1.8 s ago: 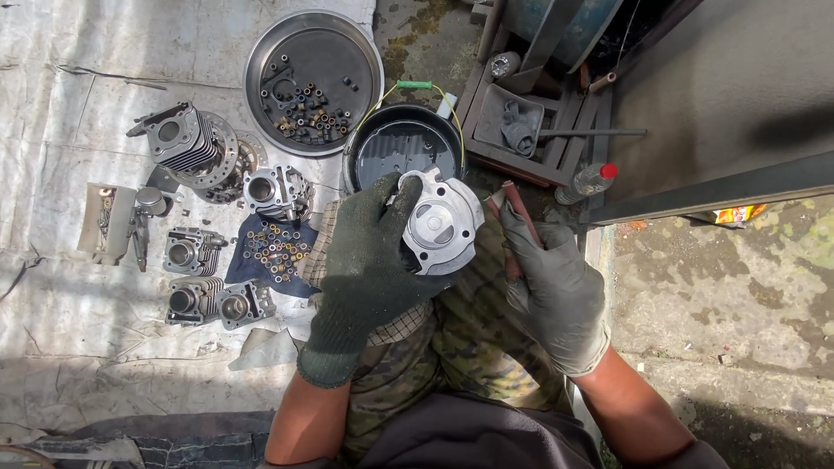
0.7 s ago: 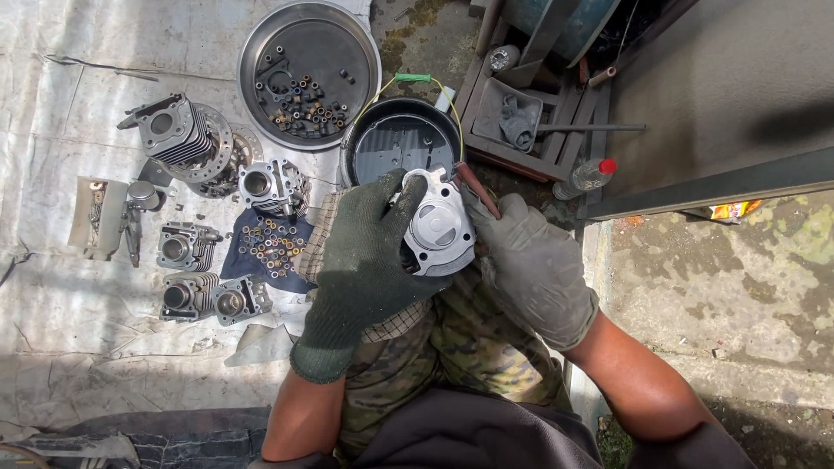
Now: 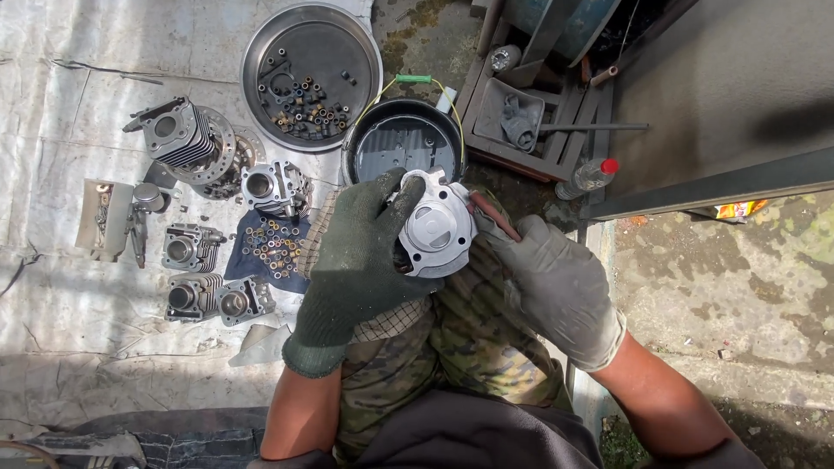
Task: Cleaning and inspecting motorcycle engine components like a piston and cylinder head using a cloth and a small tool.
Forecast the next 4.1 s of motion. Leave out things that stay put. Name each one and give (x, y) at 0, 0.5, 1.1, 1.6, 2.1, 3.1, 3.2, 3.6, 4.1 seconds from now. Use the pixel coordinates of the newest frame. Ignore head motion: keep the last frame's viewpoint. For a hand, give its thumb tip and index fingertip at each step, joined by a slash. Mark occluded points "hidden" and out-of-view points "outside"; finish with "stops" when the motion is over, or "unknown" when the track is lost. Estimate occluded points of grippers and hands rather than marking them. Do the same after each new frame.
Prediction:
rolled reddish sandpaper: (493, 216) (472, 197) (533, 223) (532, 200) (500, 181) (496, 212) (503, 201) (482, 215) (474, 200)
left hand: (448, 273)/(420, 184) (444, 278)/(420, 187) (461, 258)/(418, 181) (453, 273)/(414, 189) (457, 262)/(421, 196) (454, 266)/(411, 187) (457, 266)/(412, 186) (459, 266)/(412, 191) (460, 258)/(406, 185)
right hand: (491, 257)/(472, 205) (480, 242)/(457, 189) (534, 260)/(520, 212) (506, 233)/(582, 165) (471, 204)/(492, 163) (499, 220)/(494, 198) (499, 222)/(498, 201) (480, 227)/(486, 218) (472, 210)/(483, 207)

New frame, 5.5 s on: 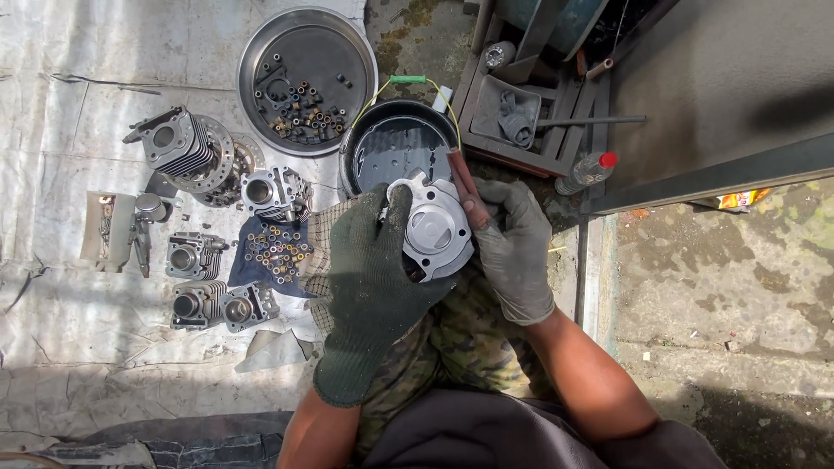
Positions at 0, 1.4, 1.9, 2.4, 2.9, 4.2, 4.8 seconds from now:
rolled reddish sandpaper: (465, 186) (503, 208) (502, 223) (484, 218) (479, 217) (472, 196) (485, 219)
left hand: (459, 250)/(398, 190) (461, 283)/(422, 188) (463, 284)/(425, 190) (456, 283)/(419, 192) (450, 282)/(416, 192) (459, 279)/(421, 189) (458, 282)/(415, 181)
right hand: (468, 204)/(475, 199) (497, 202)/(500, 183) (474, 225)/(482, 211) (477, 214)/(480, 208) (470, 206)/(471, 202) (462, 194)/(467, 186) (494, 246)/(480, 202)

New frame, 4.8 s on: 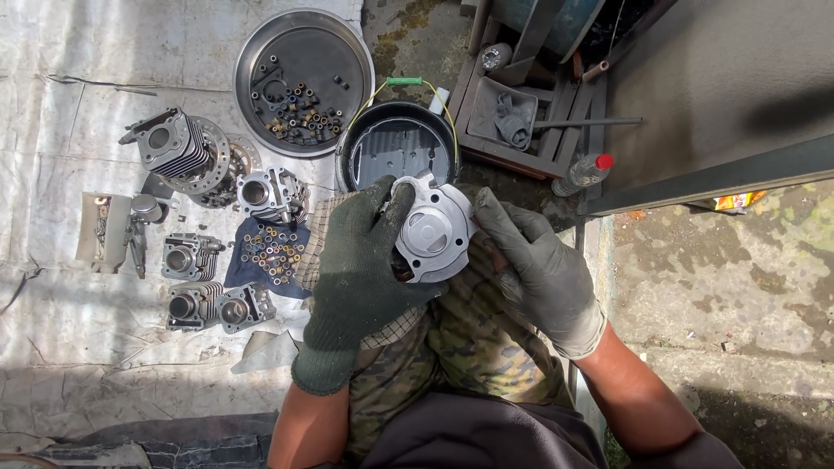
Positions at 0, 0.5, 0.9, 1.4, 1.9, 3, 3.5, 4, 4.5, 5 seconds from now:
rolled reddish sandpaper: (477, 219) (482, 220) (474, 205) (450, 187) (465, 201) (450, 183) (469, 198) (482, 224) (475, 233) (564, 224)
left hand: (450, 283)/(406, 181) (454, 288)/(418, 191) (445, 287)/(410, 190) (448, 283)/(411, 187) (447, 284)/(410, 187) (448, 282)/(408, 183) (448, 283)/(404, 188) (448, 281)/(405, 185) (459, 280)/(400, 185) (451, 275)/(388, 178)
right hand: (486, 246)/(471, 202) (492, 254)/(460, 213) (477, 246)/(456, 206) (467, 225)/(436, 190) (470, 247)/(450, 205) (468, 232)/(456, 190) (477, 240)/(449, 209) (491, 260)/(456, 223) (489, 274)/(452, 222) (548, 236)/(565, 190)

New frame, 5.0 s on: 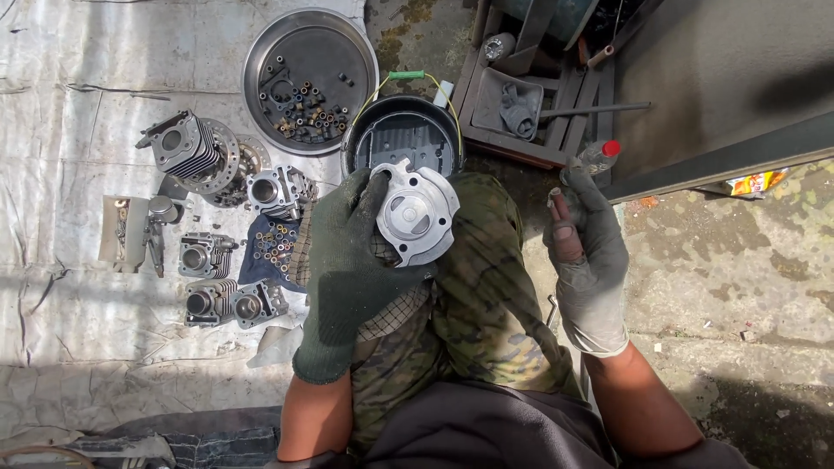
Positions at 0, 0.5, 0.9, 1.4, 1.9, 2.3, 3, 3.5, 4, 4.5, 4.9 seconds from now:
silver cylinder head: (410, 214) (332, 245) (337, 271) (347, 252) (332, 242) (331, 240) (337, 246) (322, 243) (325, 251) stops
rolled reddish sandpaper: (559, 210) (451, 223) (433, 236) (404, 259) (462, 264) (400, 270) (379, 235) (486, 245) (446, 245) (374, 251) (384, 240)
checkered cloth: (365, 280) (395, 269) (402, 277) (394, 180) (392, 258) (386, 247) (385, 269) (411, 273) (374, 317) stops
left hand: (449, 264)/(384, 170) (309, 234)/(307, 213) (343, 291)/(288, 224) (393, 294)/(318, 200) (371, 293)/(299, 211) (368, 286)/(304, 209) (369, 286)/(304, 205) (361, 281)/(291, 207) (359, 281)/(284, 216) (363, 276)/(285, 221) (371, 274)/(294, 224)
right hand: (543, 222)/(560, 176) (434, 222)/(433, 219) (429, 228)/(423, 241) (398, 248)/(385, 207) (426, 253)/(420, 237) (406, 262)/(369, 211) (363, 237)/(345, 198) (462, 247)/(464, 208) (435, 250)/(430, 189) (381, 259)/(368, 239) (411, 293)/(366, 233)

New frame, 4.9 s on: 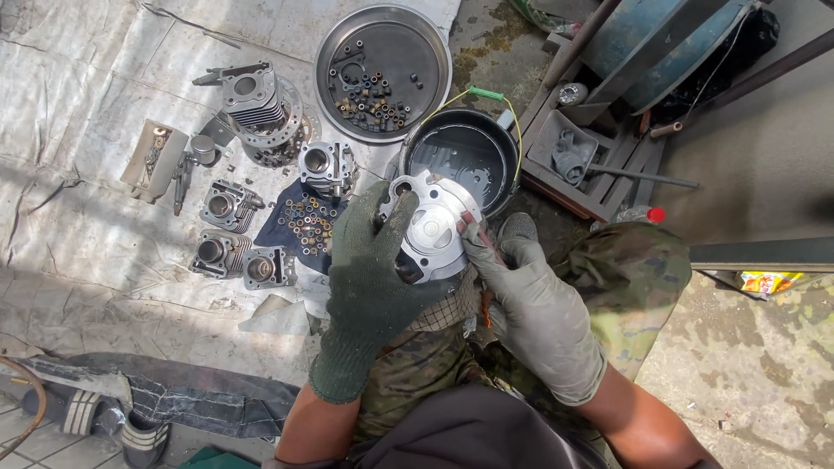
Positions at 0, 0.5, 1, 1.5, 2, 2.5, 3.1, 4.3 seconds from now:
rolled reddish sandpaper: (480, 234) (476, 215) (483, 222) (473, 214) (465, 203) (476, 218) (445, 221) (445, 231)
left hand: (457, 263)/(411, 193) (469, 263)/(422, 195) (467, 261)/(414, 203) (473, 265)/(426, 206) (475, 259)/(429, 203) (474, 261)/(426, 200) (464, 280)/(437, 211) (472, 278)/(433, 204)
right hand: (489, 291)/(466, 222) (481, 278)/(471, 200) (490, 243)/(497, 194) (475, 231)/(478, 193) (476, 233)/(465, 189) (486, 238)/(483, 198) (472, 233)/(454, 210) (475, 264)/(447, 229)

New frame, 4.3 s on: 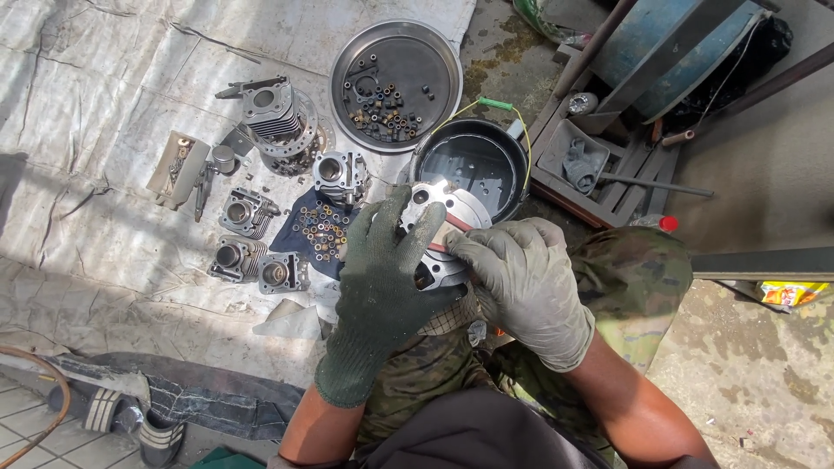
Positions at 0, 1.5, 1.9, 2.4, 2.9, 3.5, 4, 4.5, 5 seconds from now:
silver cylinder head: (443, 236) (439, 233) (445, 236) (436, 233) (423, 231) (434, 229) (438, 228) (434, 226) (440, 229)
rolled reddish sandpaper: (450, 234) (457, 196) (454, 191) (468, 232) (457, 227) (472, 236) (474, 239) (466, 232) (466, 240)
left hand: (476, 279)/(437, 208) (461, 262)/(421, 196) (464, 263)/(430, 206) (464, 276)/(420, 200) (457, 267)/(439, 214) (472, 267)/(449, 215) (478, 266)/(454, 211) (470, 263)/(451, 212) (476, 268)/(458, 214)
right hand: (479, 266)/(452, 231) (447, 273)/(444, 190) (454, 261)/(443, 187) (480, 256)/(453, 222) (459, 261)/(450, 223) (466, 256)/(465, 235) (477, 260)/(478, 246) (477, 262)/(472, 232) (469, 269)/(474, 249)

